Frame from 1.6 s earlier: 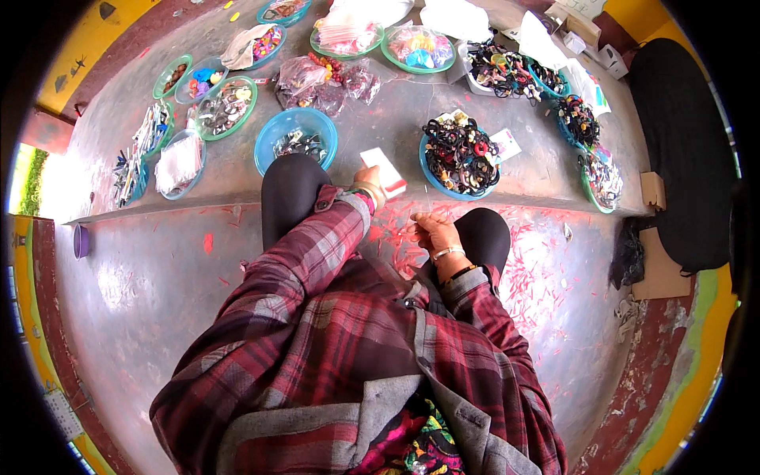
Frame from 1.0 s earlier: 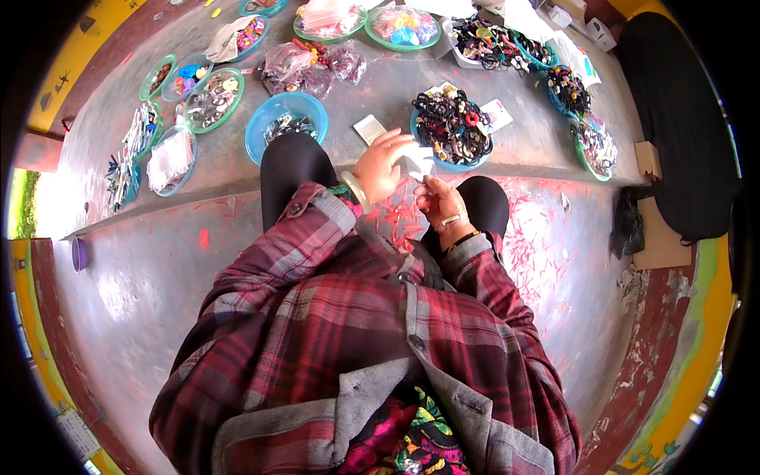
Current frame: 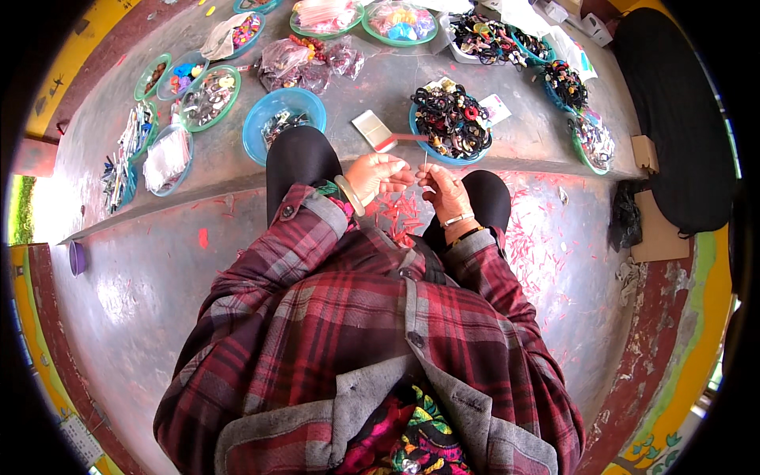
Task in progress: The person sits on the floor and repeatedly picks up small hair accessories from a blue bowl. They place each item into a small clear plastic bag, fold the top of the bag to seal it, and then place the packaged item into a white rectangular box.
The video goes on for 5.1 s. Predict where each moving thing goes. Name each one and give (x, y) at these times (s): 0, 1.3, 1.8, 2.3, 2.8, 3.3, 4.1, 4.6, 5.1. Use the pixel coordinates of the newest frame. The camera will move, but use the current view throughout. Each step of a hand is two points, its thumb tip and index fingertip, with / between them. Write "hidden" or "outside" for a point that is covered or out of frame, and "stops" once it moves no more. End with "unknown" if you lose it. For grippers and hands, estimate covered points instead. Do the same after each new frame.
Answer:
left hand: (399, 162)/(407, 167) (403, 172)/(405, 178) (407, 170)/(409, 173) (409, 178)/(408, 178) (408, 176)/(409, 178) (399, 164)/(403, 167) (404, 172)/(407, 176) (413, 181)/(411, 186) (411, 183)/(410, 187)
right hand: (438, 167)/(426, 168) (418, 181)/(414, 184) (419, 183)/(418, 185) (411, 190)/(413, 190) (412, 189)/(414, 188) (416, 183)/(412, 186) (418, 181)/(415, 182) (425, 177)/(422, 180) (423, 178)/(425, 182)

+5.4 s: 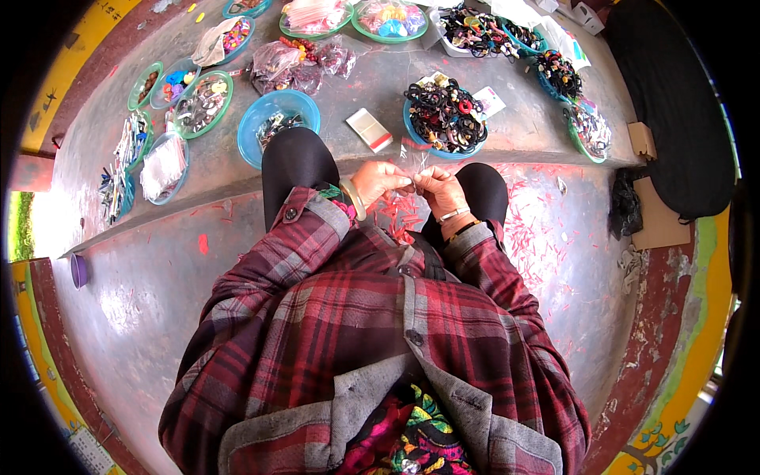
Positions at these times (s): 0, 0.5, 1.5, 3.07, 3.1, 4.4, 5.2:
small clear plastic bag: (412, 162) (408, 152) (413, 151) (411, 162) (411, 162) (406, 180) (408, 179)
left hand: (407, 180)/(409, 182) (401, 169)/(402, 172) (403, 171)/(405, 176) (401, 165)/(408, 168) (401, 164)/(408, 168) (403, 183)/(402, 177) (402, 170)/(409, 169)

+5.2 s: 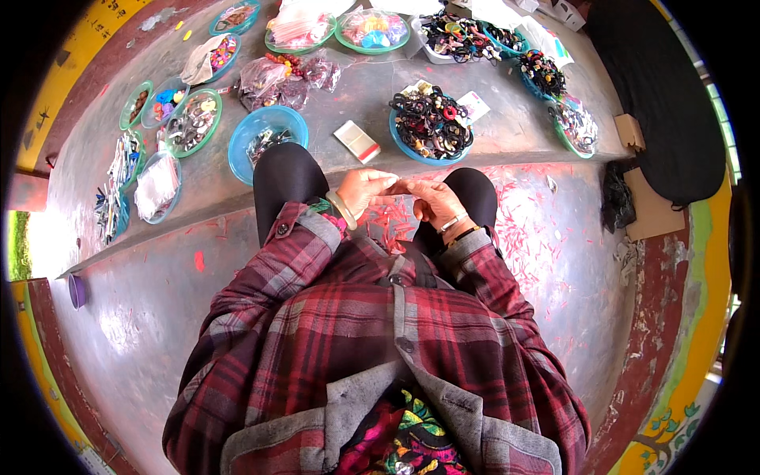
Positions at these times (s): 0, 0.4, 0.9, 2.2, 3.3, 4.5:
small clear plastic bag: (397, 188) (400, 182) (399, 185) hidden (381, 174) (383, 187)
black hair tie: hidden hidden hidden hidden (435, 117) (396, 178)
right hand: (414, 185)/(403, 185) (419, 180)/(407, 180) (418, 180)/(404, 179) (396, 199)/(382, 165) (440, 117)/(437, 113) (415, 176)/(407, 170)

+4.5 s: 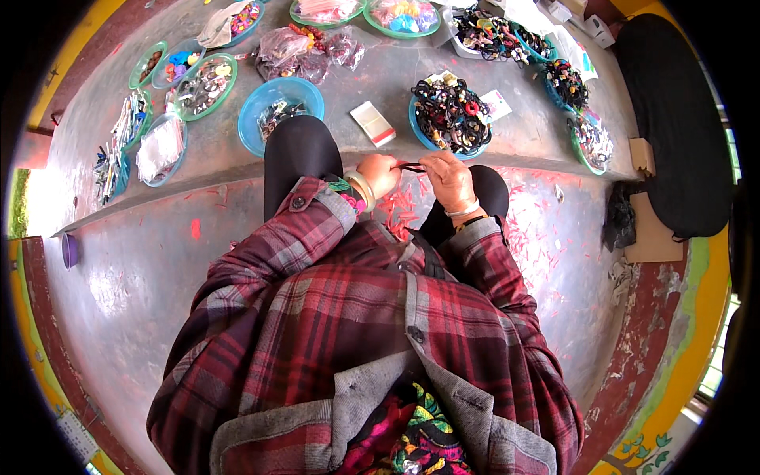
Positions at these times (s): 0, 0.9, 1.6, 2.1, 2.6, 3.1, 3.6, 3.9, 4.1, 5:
small clear plastic bag: (395, 173) (403, 177) (405, 169) (404, 171) (404, 163) (414, 157) (414, 163) (412, 162) (410, 172) (397, 173)
black hair tie: (411, 166) (406, 179) (406, 173) (401, 180) (402, 173) (412, 170) (411, 172) (411, 175) (409, 178) (394, 180)
left hand: (398, 169)/(398, 167) (405, 168)/(408, 173) (404, 157)/(412, 162) (404, 154)/(414, 160) (395, 145)/(407, 150) (402, 156)/(410, 158) (402, 157)/(409, 162) (401, 154)/(410, 157) (398, 155)/(405, 156) (396, 155)/(404, 156)

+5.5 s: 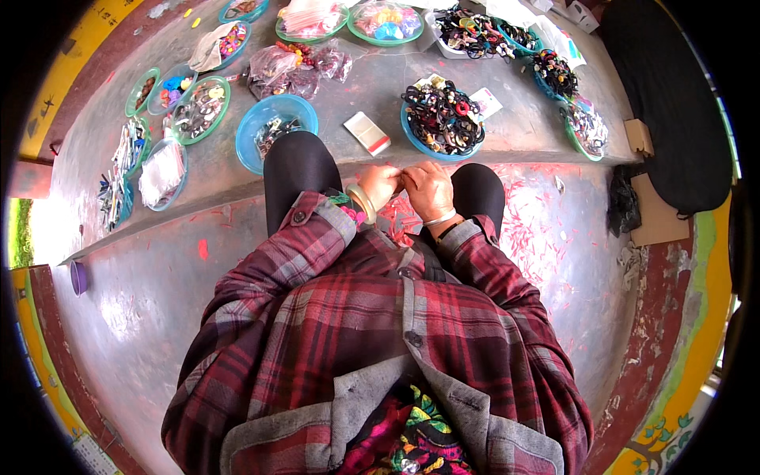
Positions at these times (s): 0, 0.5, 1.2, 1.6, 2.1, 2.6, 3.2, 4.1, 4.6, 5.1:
left hand: (402, 180)/(407, 178) (401, 186)/(403, 184) (400, 185)/(405, 184) (400, 184)/(406, 182) (401, 178)/(404, 175) (402, 182)/(407, 178) (399, 166)/(408, 167) (388, 160)/(398, 163) (392, 161)/(403, 165) (392, 164)/(405, 166)
right hand: (408, 176)/(407, 171) (405, 182)/(408, 183) (408, 181)/(410, 181) (410, 176)/(411, 175) (409, 177)/(412, 172) (410, 180)/(413, 178) (421, 168)/(419, 168) (534, 246)/(534, 245) (538, 217)/(533, 217) (421, 181)/(421, 175)

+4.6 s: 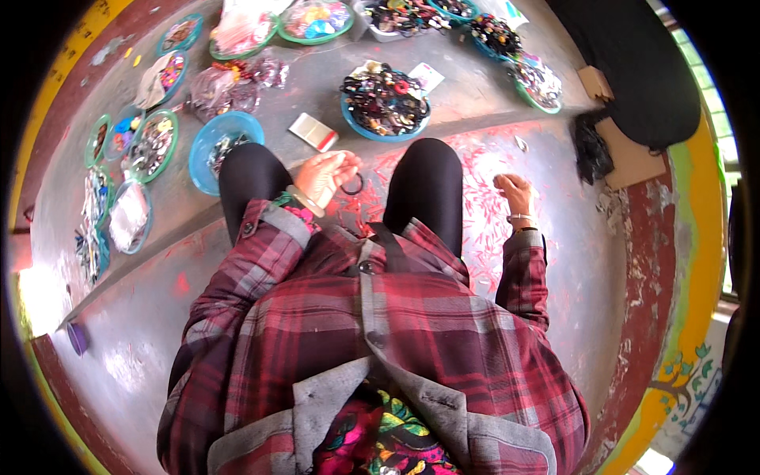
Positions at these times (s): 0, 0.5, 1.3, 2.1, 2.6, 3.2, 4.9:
small clear plastic bag: (350, 179) (358, 180) (363, 187) (366, 187) (363, 183) (364, 186) (228, 136)
black hair tie: (351, 182) (357, 185) (364, 191) (367, 193) (363, 187) (365, 190) (226, 133)
left hand: (338, 154)/(350, 155) (337, 156)/(351, 156) (353, 167)/(357, 167) (350, 161)/(361, 165) (351, 166)/(356, 167) (354, 167)/(361, 171) (210, 138)/(216, 136)
right hand: (500, 179)/(496, 179) (370, 167)/(368, 161) (375, 169)/(369, 165) (379, 169)/(373, 166) (384, 157)/(377, 149) (374, 170)/(374, 172) (393, 151)/(386, 158)

